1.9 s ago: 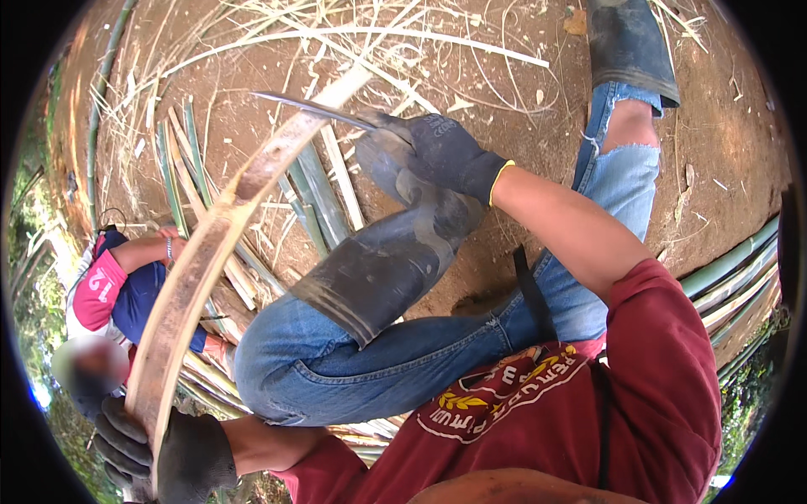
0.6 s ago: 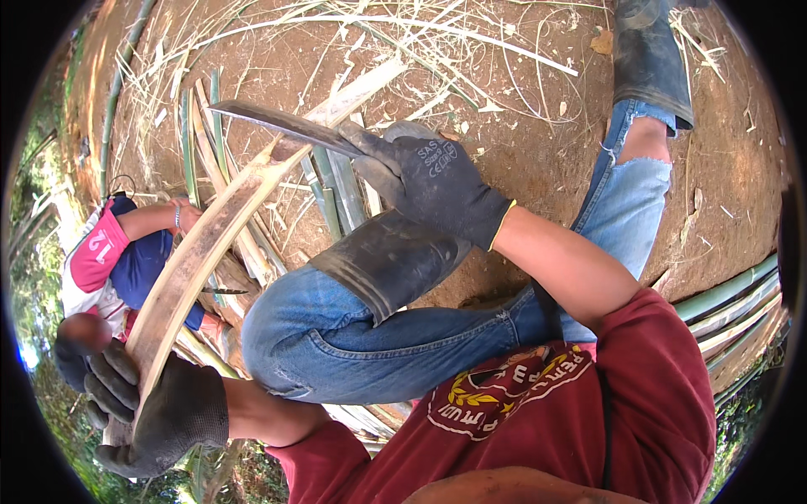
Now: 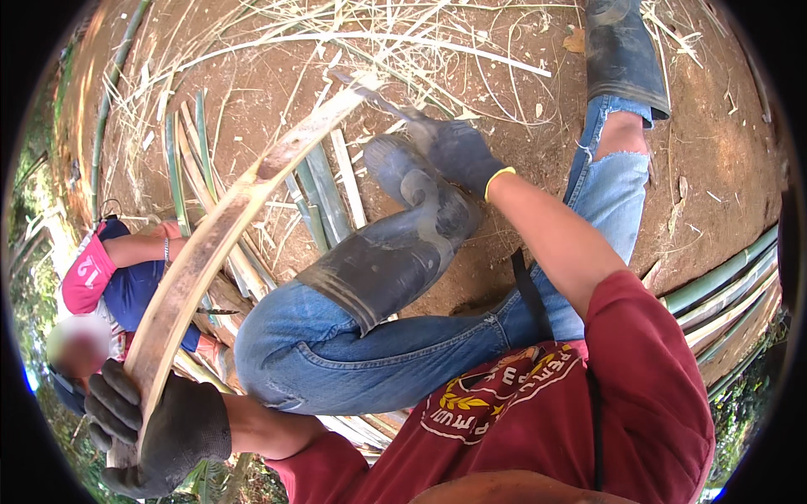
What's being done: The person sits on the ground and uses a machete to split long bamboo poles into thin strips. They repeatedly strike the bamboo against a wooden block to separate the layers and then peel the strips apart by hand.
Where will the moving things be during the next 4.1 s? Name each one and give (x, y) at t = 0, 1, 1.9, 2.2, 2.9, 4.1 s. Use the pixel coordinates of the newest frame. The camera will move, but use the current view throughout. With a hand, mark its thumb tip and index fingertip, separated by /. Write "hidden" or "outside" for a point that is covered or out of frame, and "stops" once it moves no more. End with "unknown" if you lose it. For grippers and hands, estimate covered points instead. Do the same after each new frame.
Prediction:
machete with reddish wooden handle: (401, 113) (356, 139) (430, 120) (486, 76) (471, 75) hidden
wide green bamboo slat: (237, 204) (223, 224) (207, 212) (172, 210) (149, 229) (163, 234)
left hand: (115, 371)/(92, 366) (105, 446)/(80, 399) (86, 421)/(81, 380) unknown
right hand: (414, 137)/(413, 126) (387, 158)/(381, 131) (434, 119)/(434, 132) (486, 69)/(467, 69) (461, 83)/(431, 72) (371, 97)/(370, 73)

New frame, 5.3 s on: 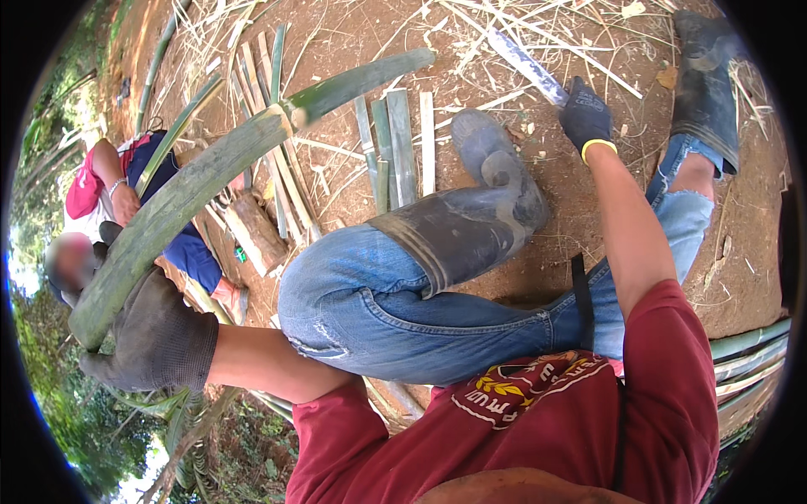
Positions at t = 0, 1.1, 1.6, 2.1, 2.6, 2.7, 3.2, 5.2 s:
machete with reddish wooden handle: (552, 91) (357, 111) (355, 103) (351, 101) (341, 102) (345, 107) (309, 136) (313, 146)
wide green bamboo slat: (246, 145) (257, 172) (266, 163) (265, 164) (265, 164) (269, 165) (260, 175) (252, 194)
left hand: (87, 364)/(65, 283) (112, 411)/(101, 361) (119, 424)/(102, 370) (120, 424)/(102, 372) (120, 424)/(104, 376) (122, 429)/(105, 380) (121, 424)/(104, 377) (128, 434)/(115, 365)
right hand: (563, 104)/(573, 86) (335, 128)/(358, 149) (332, 112)/(359, 140) (322, 116)/(355, 154) (322, 107)/(349, 138) (328, 103)/(351, 134) (295, 138)/(336, 180) (294, 160)/(331, 174)

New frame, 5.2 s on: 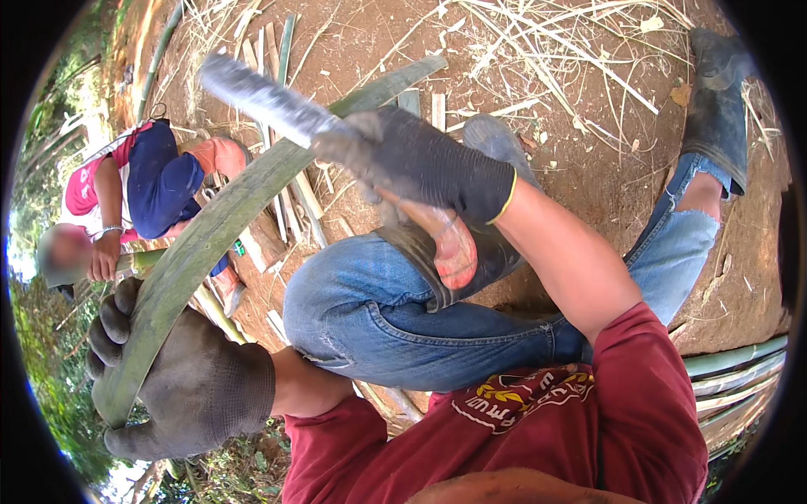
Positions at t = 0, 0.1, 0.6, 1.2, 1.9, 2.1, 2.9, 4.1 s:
machete with reddish wooden handle: (330, 136) (375, 105) (387, 92) (249, 110) (346, 77) (345, 23) hidden hidden
wide green bamboo slat: (261, 183) (277, 160) (284, 150) (186, 246) (207, 229) (162, 282) (122, 344) (420, 7)
left hand: (121, 437)/(106, 365) (116, 432)/(104, 365) (128, 448)/(94, 385) (115, 429)/(74, 367) (106, 410)/(66, 344) (100, 405)/(55, 318) (82, 387)/(41, 302) (228, 197)/(204, 189)
right hand: (312, 150)/(346, 167) (355, 105)/(383, 146) (375, 98)/(397, 136) (230, 177)/(264, 164) (307, 120)/(328, 131) (299, 64)/(320, 74) (42, 293)/(74, 174) unknown

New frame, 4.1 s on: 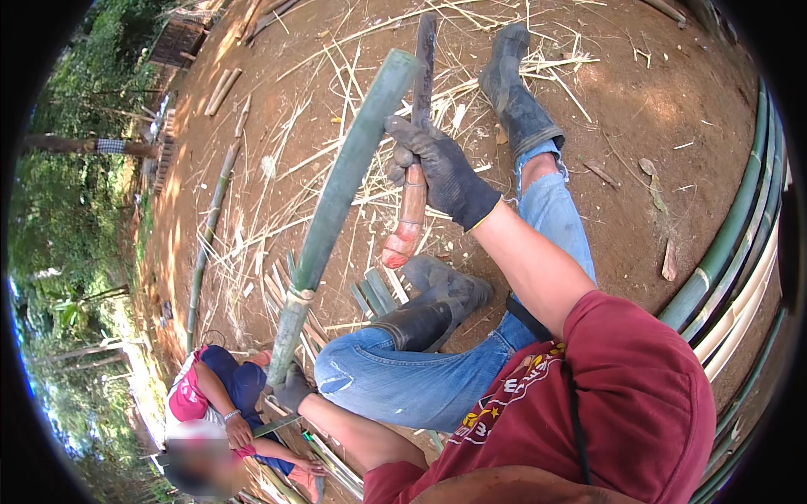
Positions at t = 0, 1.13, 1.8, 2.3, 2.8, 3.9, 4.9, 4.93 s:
machete with reddish wooden handle: (420, 132) (419, 95) (498, 24) (504, 56) (556, 134) (538, 137) (513, 118) (509, 119)
wide green bamboo slat: (322, 233) (363, 269) (358, 241) (301, 310) (279, 238) (319, 258) (305, 284) (301, 288)
left hand: (287, 363)/(270, 364) (106, 168)/(128, 147) (376, 146)/(368, 138) (271, 150)/(282, 139) (201, 345)/(197, 350) (227, 346)/(230, 341) (280, 367)/(276, 371) (277, 368)/(271, 371)
right hand: (398, 126)/(389, 130) (383, 157)/(391, 165) (470, 10)/(437, 5) (510, 35)/(460, 39) (556, 118)/(528, 112) (526, 142)/(480, 135) (472, 88)/(435, 113) (474, 87)/(435, 113)

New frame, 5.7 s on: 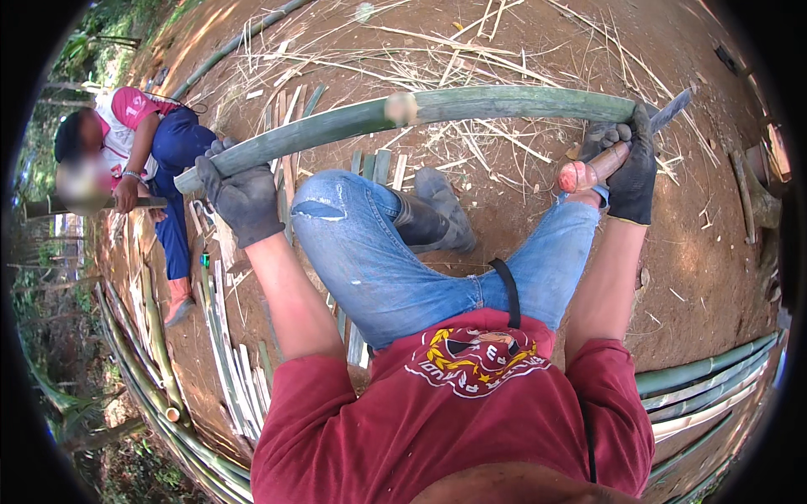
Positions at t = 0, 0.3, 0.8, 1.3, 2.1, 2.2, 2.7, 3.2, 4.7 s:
machete with reddish wooden handle: (634, 136) (621, 121) (480, 56) (443, 125) (517, 192) (514, 199) (514, 180) (566, 88) (507, 98)
wide green bamboo slat: (416, 108) (384, 92) (316, 187) (353, 257) (353, 257) (353, 257) (353, 257) hidden hidden
narrow green bamboo strip: hidden hidden (286, 218) (286, 218) (277, 185) (268, 200) (269, 54) outside (456, 77)
left hand: (199, 163)/(208, 151) (188, 143)/(207, 131) (257, 278)/(264, 269) (340, 323)/(345, 328) (272, 254)/(284, 254) (261, 275)/(271, 278) (234, 202)/(217, 173) (347, 98)/(351, 57) (183, 120)/(208, 120)
right hand: (640, 111)/(631, 118) (621, 91)/(613, 101) (461, 43)/(465, 51) (446, 139)/(447, 146) (511, 200)/(512, 206) (508, 201)/(508, 209) (509, 189)/(508, 186) (573, 91)/(540, 80) (500, 95)/(485, 104)

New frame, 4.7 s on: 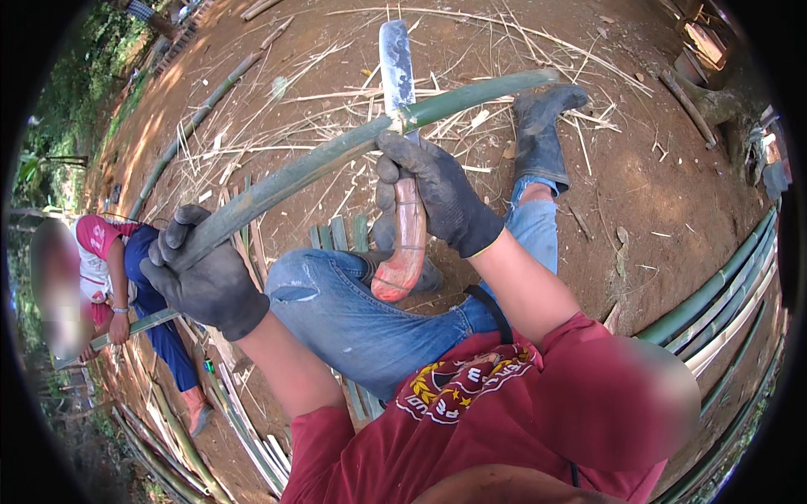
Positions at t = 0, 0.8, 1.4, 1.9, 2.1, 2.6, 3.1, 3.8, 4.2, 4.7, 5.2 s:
machete with reddish wooden handle: (403, 145) (400, 209) (371, 211) (368, 220) (371, 217) (370, 211) (384, 201) (364, 222) (369, 219) (379, 213) (363, 227)
narrow green bamboo strip: (353, 144) (331, 225) (333, 239) (328, 245) (331, 244) (333, 247) (334, 243) (327, 248) (329, 248) (331, 247) (326, 251)
left hand: (140, 267)/(160, 264) (188, 259)/(204, 257) (207, 270)/(220, 299) (204, 281)/(212, 309) (211, 278)/(219, 307) (202, 278)/(220, 310) (203, 283)/(217, 309) (197, 289)/(211, 311) (206, 284)/(219, 304) (207, 291)/(220, 308) (200, 294)/(218, 310)
right hand: (395, 146)/(387, 159) (402, 200)/(395, 221) (368, 205)/(379, 232) (370, 221)/(382, 239) (370, 214)/(387, 237) (368, 204)/(386, 234) (371, 205)/(384, 230) (364, 219)/(380, 241) (366, 218)/(383, 241) (374, 213)/(386, 237) (371, 219)/(378, 241)

